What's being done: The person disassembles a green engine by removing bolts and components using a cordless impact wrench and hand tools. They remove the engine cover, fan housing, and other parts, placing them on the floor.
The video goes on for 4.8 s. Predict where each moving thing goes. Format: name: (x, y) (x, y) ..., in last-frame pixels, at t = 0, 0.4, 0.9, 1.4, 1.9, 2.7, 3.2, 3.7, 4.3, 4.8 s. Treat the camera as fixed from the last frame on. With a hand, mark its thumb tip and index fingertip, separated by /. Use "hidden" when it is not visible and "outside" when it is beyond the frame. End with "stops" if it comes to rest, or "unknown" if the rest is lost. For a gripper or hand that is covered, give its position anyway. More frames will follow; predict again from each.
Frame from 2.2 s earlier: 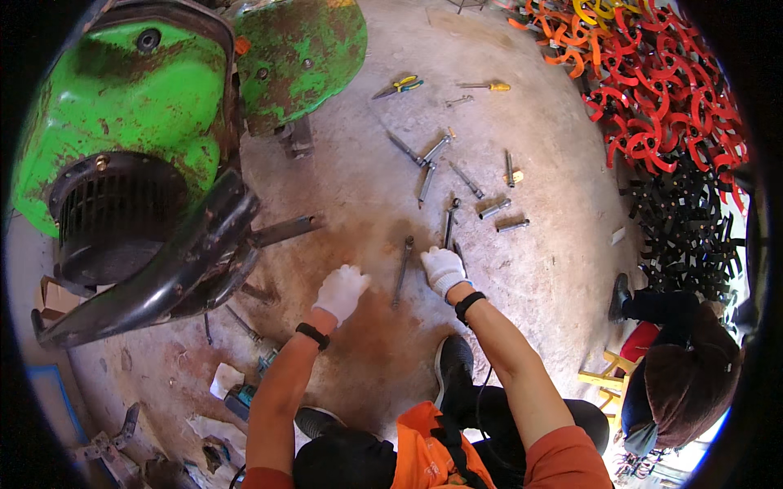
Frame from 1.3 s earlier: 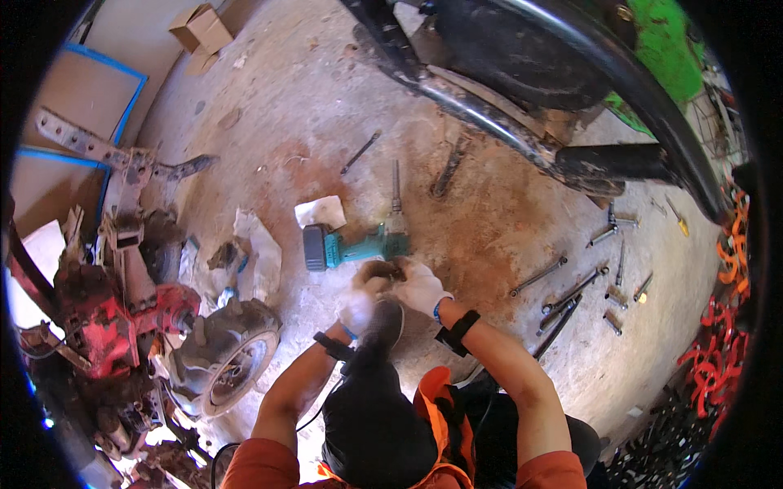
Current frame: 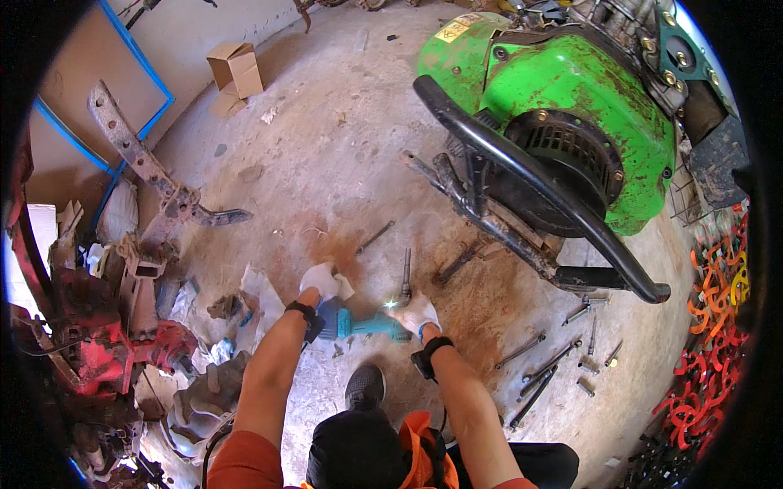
green engine fan housing: (575, 98) (575, 98) (575, 98) (575, 98) (575, 98) (575, 98) (571, 137) (566, 135) (564, 127) (562, 129)
black round recoil starter: (557, 171) (557, 171) (557, 171) (557, 171) (557, 171) (557, 171) (544, 182) (551, 184) stops
white paper scrap: (341, 286) (334, 278) (323, 267) (311, 255) stops
left hand: (337, 278)/(331, 272) (322, 226)/(312, 213) (446, 157)/(455, 136) (433, 96)/(424, 89) (530, 171)/(490, 115) (528, 161)/(513, 135) (514, 111)/(479, 76) (541, 77)/(502, 44) (539, 72)/(489, 38) (540, 78)/(485, 37)
right hand: (386, 312)/(413, 295) (392, 324)/(416, 312) (509, 301)/(508, 291) (585, 266)/(575, 246) (546, 227)/(530, 219) (533, 255)/(524, 238) (585, 243)/(581, 211) (584, 228)/(601, 185) (602, 206)/(624, 174) (599, 210)/(616, 179)

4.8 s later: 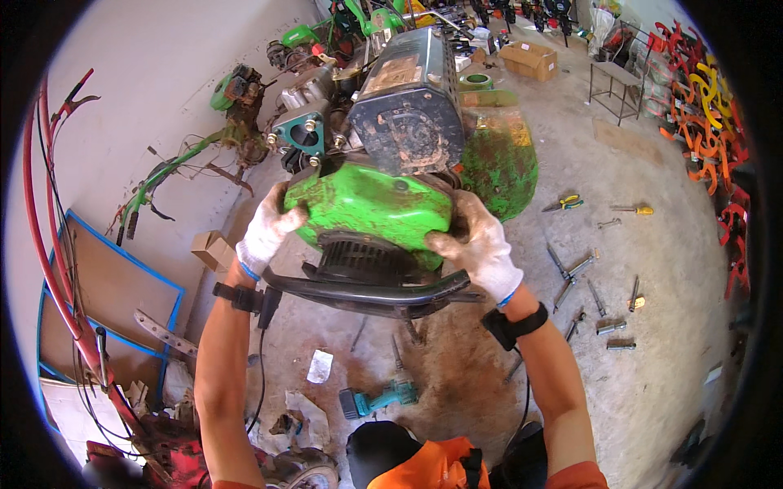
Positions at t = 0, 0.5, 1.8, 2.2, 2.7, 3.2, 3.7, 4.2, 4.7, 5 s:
teal cordless impact wrench: (384, 397) (384, 397) (384, 397) (384, 397) (384, 397) (384, 397) (384, 397) (395, 392) (351, 393) (323, 420)
green engine fan housing: (369, 208) (351, 208) (353, 234) (347, 239) (346, 227) (378, 208) (387, 203) (384, 188) (374, 183) (371, 185)
black round recoil starter: (365, 260) (335, 259) (330, 265) (333, 270) (328, 268) (377, 261) (388, 258) (382, 255) (368, 248) (360, 250)
left hand: (305, 214)/(299, 187) (283, 208)/(286, 179) (322, 193)/(295, 162) (322, 204)/(294, 177) (303, 258)/(290, 244) (348, 262)/(328, 267) (292, 366)/(292, 353) (403, 397)/(397, 377) (376, 413)/(371, 395) (345, 429)/(340, 408)
right hand: (424, 241)/(442, 197) (402, 252)/(416, 209) (428, 258)/(435, 241) (409, 274)/(424, 270) (414, 275)/(414, 259) (462, 251)/(453, 235) (446, 233)/(465, 191) (444, 228)/(468, 201) (423, 216)/(448, 184) (414, 219)/(439, 183)

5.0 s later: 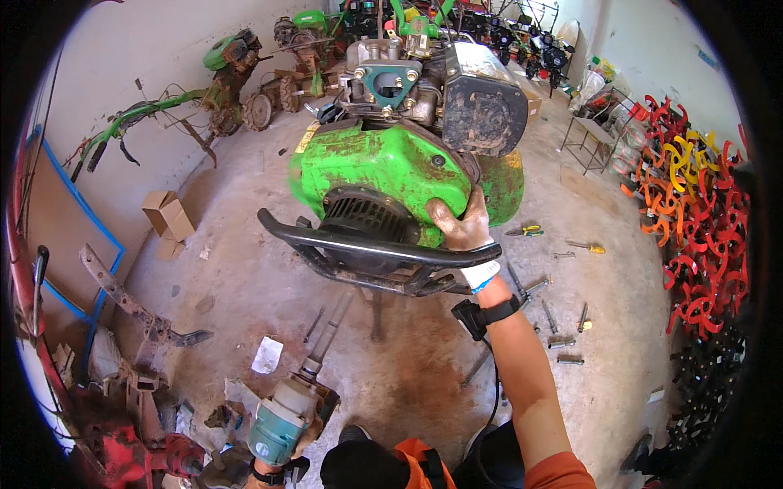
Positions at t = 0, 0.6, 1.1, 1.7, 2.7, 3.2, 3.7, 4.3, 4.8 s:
teal cordless impact wrench: (289, 411) (338, 395) (346, 361) (347, 363) (333, 376) (317, 398) (276, 401) (292, 359) (288, 355)
green engine fan housing: (384, 165) (380, 167) (385, 182) (386, 185) (383, 187) (389, 184) (408, 177) (391, 166) (397, 168)
black round recoil starter: (367, 222) (365, 221) (371, 232) (371, 239) (368, 239) (373, 234) (384, 226) (370, 228) (377, 229)
left hand: (313, 422)/(308, 399) (345, 395)/(337, 373) (347, 359)/(352, 348) (356, 359)/(357, 356) (353, 373)/(350, 370) (319, 392)/(325, 379) (299, 398)/(293, 379) (315, 366)/(312, 343) (309, 359)/(309, 338)
right hand: (428, 203)/(451, 177) (426, 203)/(448, 179) (428, 219)/(454, 185) (425, 224)/(448, 187) (424, 226)/(442, 185) (428, 215)/(442, 179) (420, 212)/(424, 160) (397, 198)/(413, 176) (399, 199)/(416, 179)

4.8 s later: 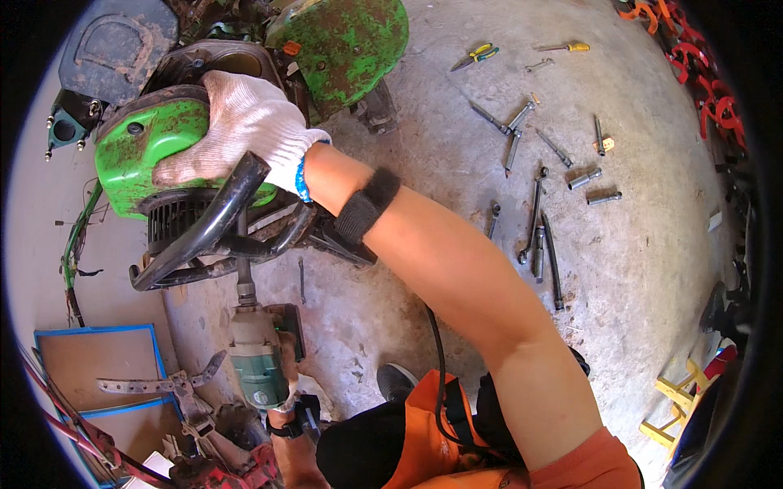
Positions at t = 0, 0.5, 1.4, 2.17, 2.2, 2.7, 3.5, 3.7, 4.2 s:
teal cordless impact wrench: (258, 352) (271, 353) (299, 393) (277, 335) (275, 336) (268, 326) (316, 374) (331, 381) (313, 352)
green engine fan housing: (157, 149) (155, 151) (211, 118) (257, 105) (257, 105) (250, 104) (255, 87) (247, 66) hidden
black round recoil starter: (190, 220) (185, 224) (251, 177) (291, 171) (292, 171) (281, 172) (294, 150) (310, 122) hidden
left hand: (283, 341)/(267, 324) (273, 341)/(268, 324) (318, 383)/(308, 371) (288, 334)/(282, 315) (284, 334)/(280, 315) (243, 321)/(262, 303) (320, 362)/(314, 357) (346, 377)/(327, 363) (317, 347)/(293, 318)
right hand: (172, 180)/(209, 121) (164, 189)/(194, 124) (282, 104)/(297, 60) (333, 76)/(342, 43) (331, 77)/(342, 43) (324, 86)/(333, 51) (346, 65)/(342, 52) (343, 32)/(332, 27) unknown

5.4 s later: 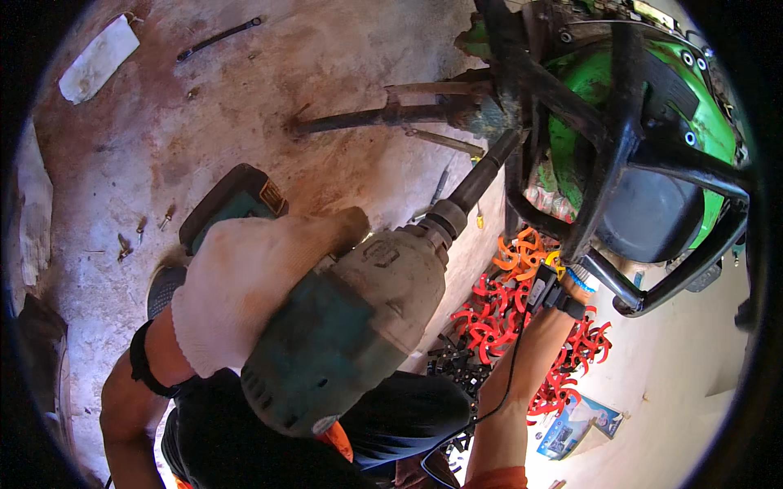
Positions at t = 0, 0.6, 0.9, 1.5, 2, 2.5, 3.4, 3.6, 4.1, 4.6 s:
teal cordless impact wrench: (349, 318) (345, 270) (350, 270) (378, 298) (353, 300) (389, 298) (462, 285) (467, 281) (449, 279) (341, 305)
left hand: (332, 314)/(348, 224) (349, 262)/(369, 184) (352, 268)/(370, 192) (360, 264)/(393, 201) (335, 290)/(365, 226) (367, 286)/(404, 214) (421, 244)/(454, 180) (430, 240)/(464, 173) (409, 237)/(455, 170) (313, 276)/(359, 210)

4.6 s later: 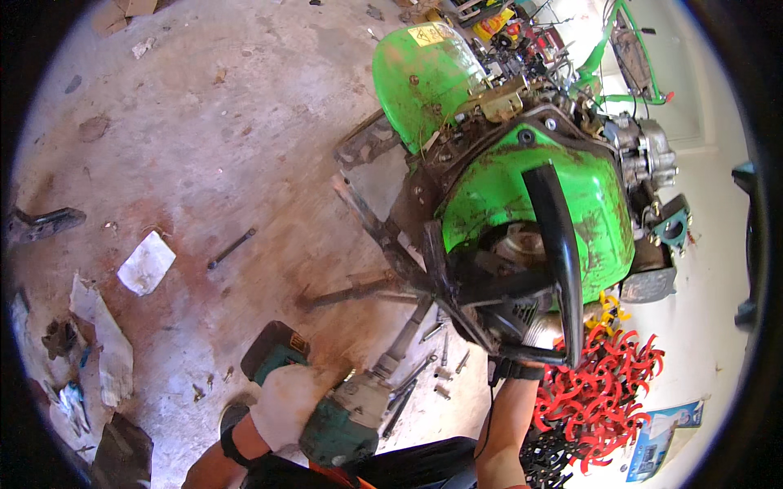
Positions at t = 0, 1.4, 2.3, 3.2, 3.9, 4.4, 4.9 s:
teal cordless impact wrench: (347, 416) (285, 403) stops
green engine fan housing: hidden (555, 216) (579, 234) (611, 276) (607, 273) (595, 259) (591, 262)
black round recoil starter: (495, 312) (495, 312) (495, 312) (485, 296) (560, 175) (718, 238) (407, 401)
left hand: (328, 402)/(345, 364) (388, 199)/(389, 189) (283, 342)/(287, 332) (487, 295)/(473, 260) (622, 98)/(554, 55) (634, 355)/(695, 353) outside/(415, 486)

